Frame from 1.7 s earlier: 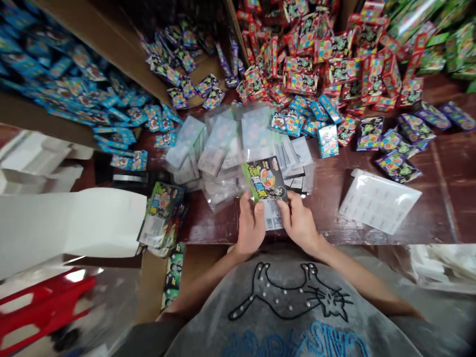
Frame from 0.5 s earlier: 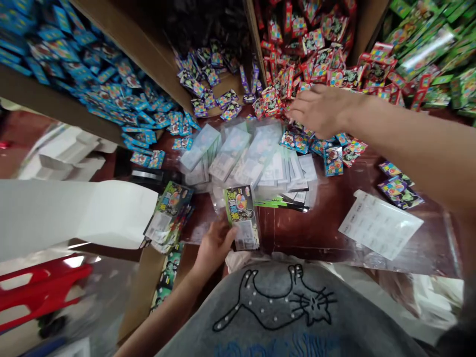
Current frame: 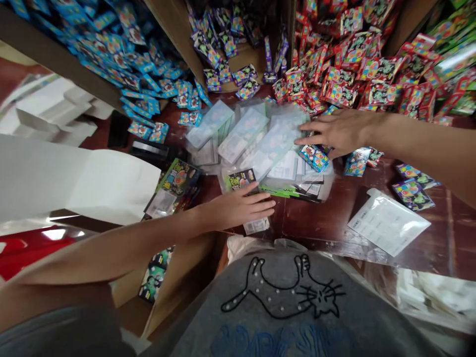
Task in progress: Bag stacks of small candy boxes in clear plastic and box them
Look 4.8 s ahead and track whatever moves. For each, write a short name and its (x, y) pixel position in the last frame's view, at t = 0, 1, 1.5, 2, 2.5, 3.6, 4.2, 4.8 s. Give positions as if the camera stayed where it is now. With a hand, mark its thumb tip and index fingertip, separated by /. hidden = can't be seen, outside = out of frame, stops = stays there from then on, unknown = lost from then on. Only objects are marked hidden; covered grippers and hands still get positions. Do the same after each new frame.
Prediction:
clear candy bag with green-black card: (248, 198) (255, 219) (255, 222) (262, 222) (264, 220) (264, 215) (264, 215) (267, 216)
blue candy box: (314, 157) (295, 218) (288, 225) hidden hidden hidden hidden hidden
red candy box: hidden hidden hidden hidden hidden (351, 92) (318, 211) (315, 226)
left hand: (248, 213)/(274, 218) (270, 234)/(264, 199) (263, 237)/(272, 207) (269, 238)/(276, 206) (271, 238)/(279, 207) (361, 101)/(359, 69) (326, 228)/(322, 196) (316, 242)/(323, 211)
right hand: (310, 147)/(306, 143) (292, 228)/(290, 198) (293, 244)/(285, 209) (301, 240)/(292, 207) (300, 237)/(298, 203) (453, 111)/outside unknown

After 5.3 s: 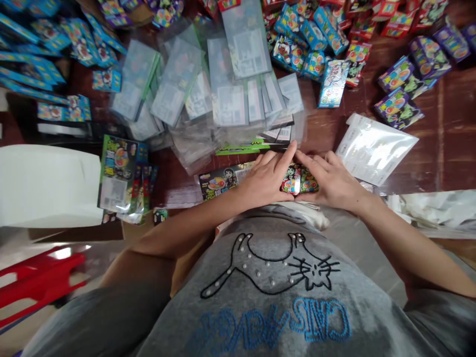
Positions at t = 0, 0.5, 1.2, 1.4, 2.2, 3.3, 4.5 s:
clear candy bag with green-black card: (239, 179) (239, 179) (248, 178) (252, 172) (276, 169) (283, 171) (313, 177)
red candy box: (291, 179) (280, 176) hidden hidden hidden hidden hidden
green candy box: (308, 180) (295, 181) (288, 174) (287, 166) hidden hidden hidden
white sticker sheet: (376, 150) (376, 150) (376, 150) (376, 150) (376, 150) (376, 150) (384, 138)
left hand: (294, 197)/(298, 140) (252, 194)/(252, 161) (261, 193)/(264, 160) (264, 187)/(263, 152) (271, 158)/(268, 129) (288, 149)/(282, 143) (341, 151)/(343, 154)
right hand: (293, 199)/(293, 152) (281, 191)/(280, 159) (291, 188)/(278, 163) (292, 182)/(279, 155) (299, 149)/(309, 130) (311, 151)/(310, 146) (387, 127)/(383, 126)

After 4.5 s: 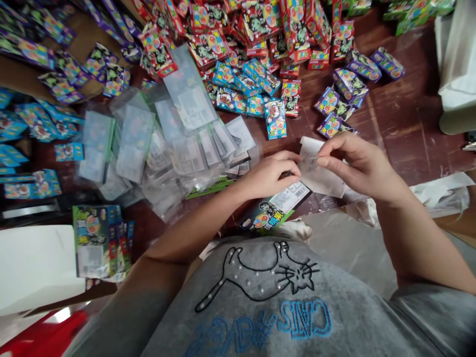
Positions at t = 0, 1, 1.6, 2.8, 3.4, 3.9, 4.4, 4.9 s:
clear candy bag with green-black card: (277, 206) (216, 167) (248, 212) (248, 221) (255, 220) (191, 196) (139, 211) (156, 226)
left hand: (296, 178)/(299, 180) (146, 203)/(99, 183) (225, 214)/(214, 194) (220, 224)/(218, 218) (231, 216)/(230, 215) (208, 228)/(146, 204) (137, 247)/(87, 231) (148, 254)/(78, 267)
right hand: (316, 165)/(317, 160) (251, 198)/(268, 152) (249, 200)/(257, 160) (242, 220)/(237, 174) (245, 209)/(241, 199) (153, 200)/(162, 189) (67, 236)/(55, 225) (35, 280)/(109, 257)

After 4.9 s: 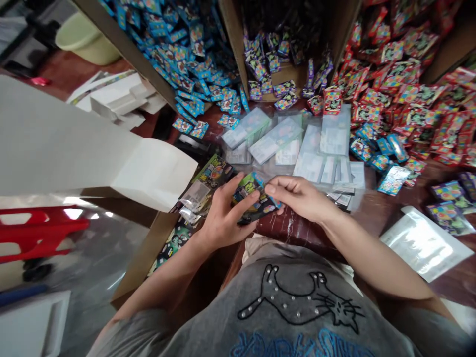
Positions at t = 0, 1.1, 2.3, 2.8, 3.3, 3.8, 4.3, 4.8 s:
clear candy bag with green-black card: (253, 196) (204, 182) stops
clear candy bag with green-black card: hidden (323, 186) (309, 215) (304, 219) (304, 219) (288, 203) (271, 208) (266, 211)
purple candy box: hidden hidden hidden hidden hidden (322, 225) (303, 219) (298, 222)
red candy box: hidden hidden (426, 164) (434, 179) (441, 194) (394, 239) (362, 230) (362, 230)
blue candy box: (393, 179) (393, 179) (393, 179) (393, 179) (393, 179) (393, 179) (393, 179) (360, 212)
purple candy box: hidden (452, 215) (452, 215) (452, 215) (439, 213) (444, 213) stops
left hand: (254, 214)/(262, 195) (349, 191)/(342, 174) (313, 204)/(304, 189) unknown
right hand: (260, 189)/(266, 201) (368, 205)/(405, 182) (364, 200)/(362, 193) (395, 183)/(409, 154) (418, 210)/(444, 178) (380, 240)/(396, 252) (387, 210)/(412, 192) (354, 229)/(365, 201)

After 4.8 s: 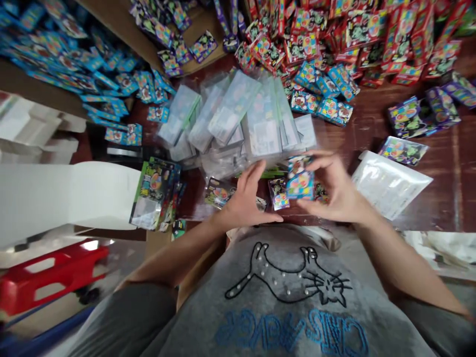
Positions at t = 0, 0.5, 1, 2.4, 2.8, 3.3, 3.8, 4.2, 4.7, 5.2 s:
clear candy bag with green-black card: (234, 198) (232, 199) (229, 196) (234, 202) (240, 203) (244, 202) (247, 200) (255, 198) stops
purple candy box: (279, 193) (279, 193) (279, 193) (279, 193) (279, 193) (279, 193) (279, 193) (298, 194) (290, 193) hidden
red candy box: (320, 190) (320, 190) (320, 190) (320, 190) (320, 190) (320, 190) (315, 192) (311, 193) (307, 195) (296, 201)
blue candy box: (300, 180) (264, 192) (275, 194) (278, 192) (275, 196) (271, 195) (270, 200) hidden hidden hidden
green candy box: hidden hidden hidden (318, 217) (301, 209) stops
left hand: (279, 217)/(267, 162) (253, 198)/(270, 182) (267, 200)/(291, 178) (248, 223)/(249, 191) (252, 206)/(246, 191) (243, 223)/(237, 191) (248, 220)/(245, 189) (257, 218)/(256, 187) (258, 214)/(260, 184) (259, 215)/(263, 185)
right hand: (297, 199)/(302, 166) (332, 205)/(335, 156) outside (305, 219)/(308, 173) (275, 211)/(268, 187) (275, 210)/(269, 182) (285, 224)/(281, 183) (284, 214)/(277, 190) (310, 218)/(307, 183) (300, 215)/(289, 190)

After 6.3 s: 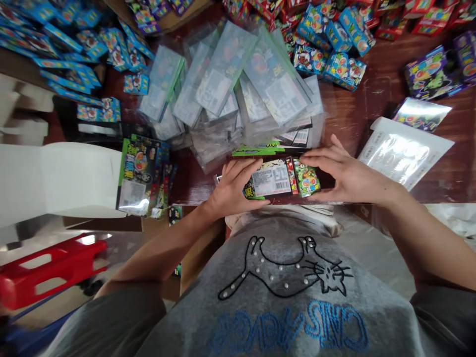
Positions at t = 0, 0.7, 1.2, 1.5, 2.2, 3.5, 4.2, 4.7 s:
clear candy bag with green-black card: (257, 179) (257, 174) (266, 172) (275, 161) (296, 170) (311, 185) (329, 169) (329, 169)
white sticker sheet: (405, 154) (405, 154) (405, 154) (405, 154) (405, 154) (405, 154) (425, 163) (441, 158)
green candy box: (306, 178) (314, 145) (304, 153) (319, 116) hidden hidden hidden hidden
left hand: (265, 197)/(263, 161) (265, 192)/(263, 156) (274, 188)/(270, 152) (289, 178)/(275, 137) (292, 150)/(290, 122) (324, 157)/(319, 156) (431, 141)/(430, 133) outside/(435, 133)
right hand: (309, 196)/(295, 160) (308, 174)/(307, 129) (310, 180)/(296, 144) (311, 171)/(312, 112) (315, 154)/(330, 131) (346, 169)/(340, 164) outside/(467, 161) outside

